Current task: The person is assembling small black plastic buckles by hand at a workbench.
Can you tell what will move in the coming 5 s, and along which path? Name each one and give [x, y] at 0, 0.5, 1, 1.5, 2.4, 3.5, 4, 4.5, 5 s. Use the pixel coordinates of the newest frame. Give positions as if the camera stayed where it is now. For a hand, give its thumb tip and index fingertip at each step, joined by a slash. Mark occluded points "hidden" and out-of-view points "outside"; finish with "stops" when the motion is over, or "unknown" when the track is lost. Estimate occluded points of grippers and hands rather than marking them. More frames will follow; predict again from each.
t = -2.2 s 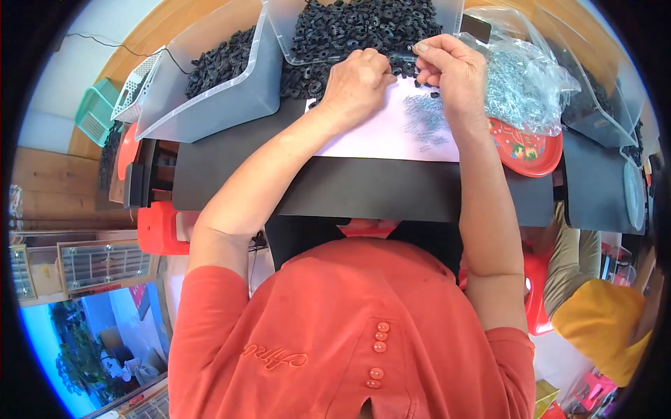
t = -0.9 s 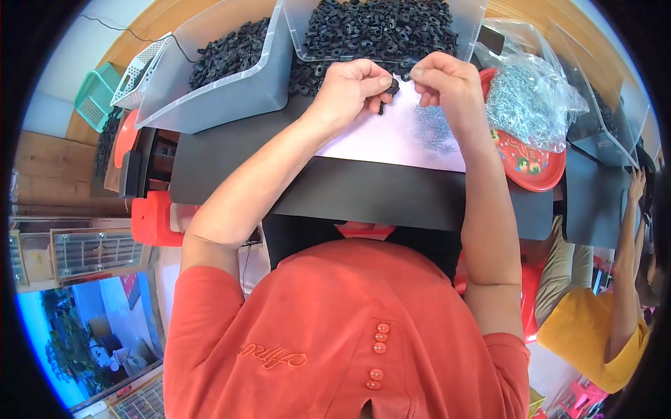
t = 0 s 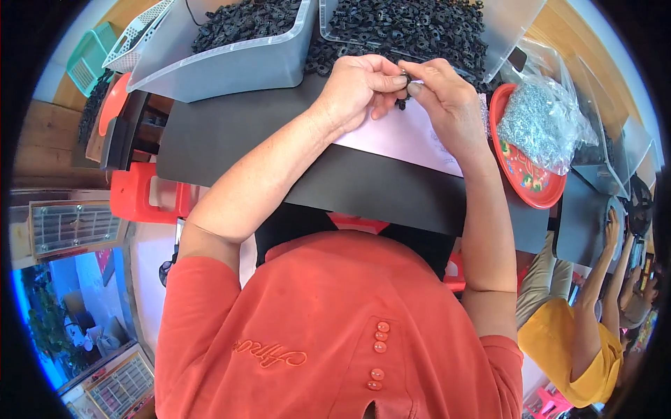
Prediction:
black plastic buckle half: [405, 76] [399, 66] [384, 48] [393, 60] [409, 81] [403, 90] [400, 89] [398, 88] [400, 82]
black plastic buckle half: [402, 104] [402, 104] [403, 97] [401, 100] [416, 80] [409, 90] [407, 90] [406, 87] [405, 80]
left hand: [403, 78]/[403, 80] [392, 61]/[393, 64] [379, 44]/[382, 48] [391, 57]/[392, 59] [411, 84]/[409, 81] [404, 95]/[403, 94] [401, 95]/[400, 93] [398, 93]/[397, 89] [400, 82]/[398, 83]
right hand: [417, 87]/[408, 73] [416, 95]/[411, 74] [407, 103]/[408, 94] [409, 108]/[408, 98] [426, 74]/[421, 69] [417, 92]/[412, 87] [416, 91]/[412, 87] [410, 92]/[413, 91] [398, 95]/[407, 82]

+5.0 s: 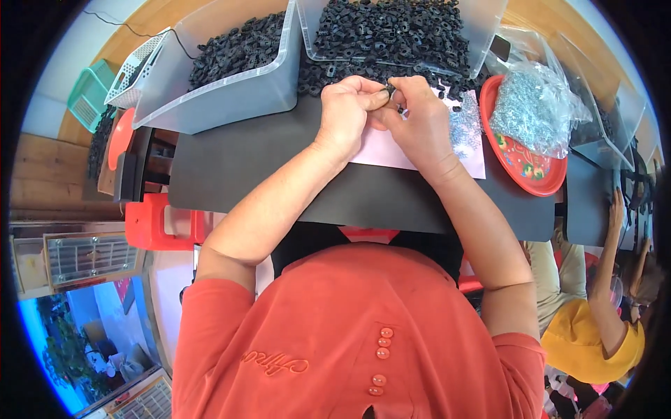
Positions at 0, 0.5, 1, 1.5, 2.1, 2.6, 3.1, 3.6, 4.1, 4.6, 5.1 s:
black plastic buckle half: [392, 89] [401, 100] hidden hidden hidden hidden hidden hidden hidden hidden hidden
left hand: [387, 91]/[386, 92] [394, 91]/[395, 96] [267, 8]/outside [397, 99]/[393, 92] [403, 83]/[403, 79] [400, 90]/[399, 83] [400, 80]/[400, 76] [420, 62]/[420, 71] [388, 83]/[385, 73] [407, 84]/[415, 71] [415, 92]/[412, 80]
right hand: [388, 104]/[394, 90] [386, 100]/[396, 84] [462, 56]/[469, 47] [464, 57]/[466, 51] [470, 56]/[472, 52] [467, 58]/[468, 54] [458, 62]/[456, 57] [435, 66]/[430, 60] [455, 61]/[453, 58] [466, 60]/[464, 58] [462, 59]/[461, 58]

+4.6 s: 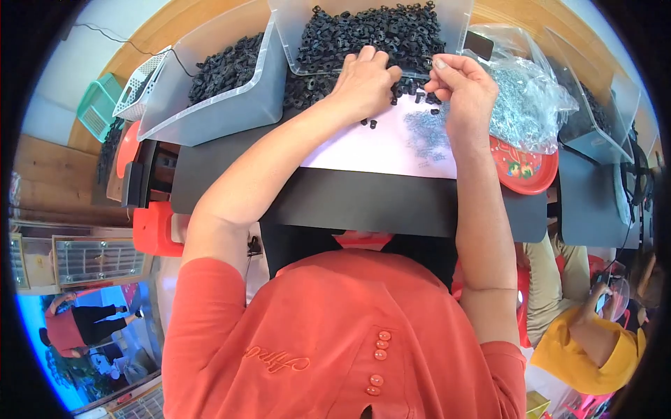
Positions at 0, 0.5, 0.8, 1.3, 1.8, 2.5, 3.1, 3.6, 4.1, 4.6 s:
black plastic buckle half: hidden hidden hidden [382, 77] [375, 88] [368, 81] [372, 80] [370, 85] [369, 93] [372, 97]
left hand: [387, 91]/[394, 78] [395, 98]/[392, 87] [393, 101]/[396, 90] [377, 75]/[385, 69] [363, 84]/[374, 82] [357, 81]/[362, 80] [361, 81]/[370, 79] [366, 88]/[368, 89] [372, 95]/[369, 93] [373, 100]/[370, 97]
right hand: [437, 61]/[435, 59] [434, 61]/[433, 59] [431, 63]/[430, 60] [414, 71]/[412, 67] [384, 87]/[382, 80] [400, 78]/[400, 64] [400, 103]/[402, 99] [379, 77]/[373, 70] [381, 86]/[376, 80] [380, 92]/[374, 92]

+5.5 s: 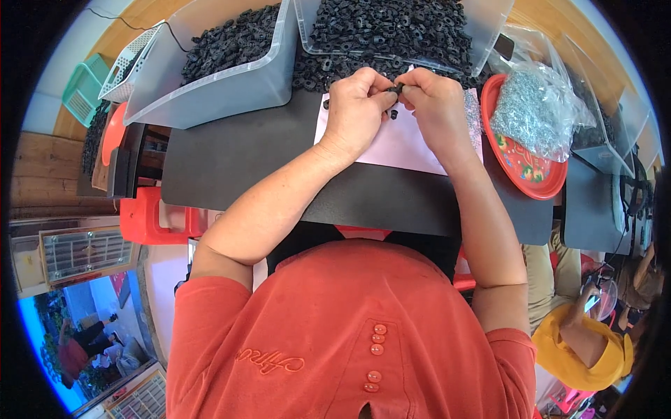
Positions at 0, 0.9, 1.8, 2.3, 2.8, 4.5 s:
black plastic buckle half: [393, 90] hidden [375, 52] [385, 66] [395, 76] [395, 88]
black plastic buckle half: [399, 88] hidden hidden [400, 66] [401, 73] [400, 88]
left hand: [394, 96]/[393, 93] [371, 64]/[372, 64] [363, 52]/[374, 45] [379, 66]/[384, 59] [397, 78]/[395, 74] [395, 93]/[396, 94]
right hand: [407, 86]/[401, 84] [387, 89]/[390, 92] [372, 112]/[371, 102] [414, 64]/[411, 61] [408, 66]/[403, 65] [410, 85]/[406, 87]

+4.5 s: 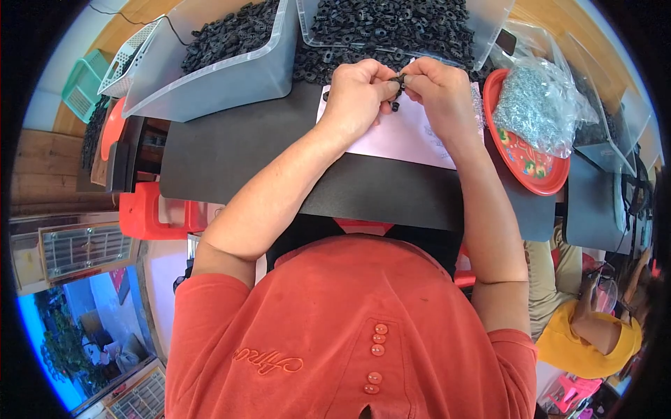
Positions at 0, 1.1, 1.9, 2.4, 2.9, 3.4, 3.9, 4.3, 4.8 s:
black plastic buckle half: [396, 81] [392, 79] hidden hidden hidden [395, 75] [399, 73] [403, 65] [404, 78]
black plastic buckle half: [402, 81] [398, 77] hidden hidden hidden [400, 77] [404, 74] [407, 68] [406, 81]
left hand: [397, 85]/[397, 86] [390, 83]/[387, 80] [385, 79]/[388, 78] [366, 72]/[369, 69] [348, 68]/[353, 62] [385, 69]/[386, 75] [391, 71]/[392, 78] [391, 63]/[395, 69] [401, 74]/[399, 79]
right hand: [411, 78]/[407, 80] [405, 79]/[404, 79] [393, 80]/[396, 75] [369, 80]/[385, 77] [353, 80]/[364, 72] [387, 83]/[401, 65] [397, 87]/[408, 77] [396, 78]/[406, 61] [409, 68]/[401, 68]

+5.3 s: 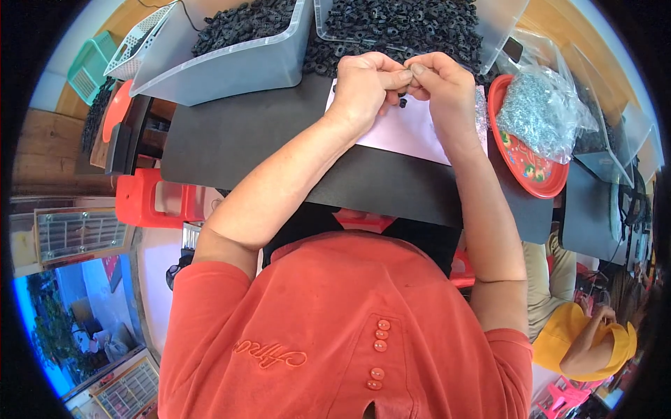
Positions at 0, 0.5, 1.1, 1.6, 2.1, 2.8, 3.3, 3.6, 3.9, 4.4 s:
left hand: [408, 73]/[406, 77] [406, 71]/[406, 76] [402, 70]/[404, 79] [405, 71]/[405, 80] [305, 14]/[307, 6] outside outside [178, 2]/outside outside [198, 16]/[197, 6]
right hand: [415, 65]/[406, 66] [415, 64]/[409, 69] [396, 84]/[409, 67] [403, 86]/[417, 81] [354, 48]/[383, 23] [347, 18]/[341, 12] [337, 23]/[333, 16] [334, 25]/[330, 15] [336, 18]/[330, 13] [373, 59]/[373, 49]

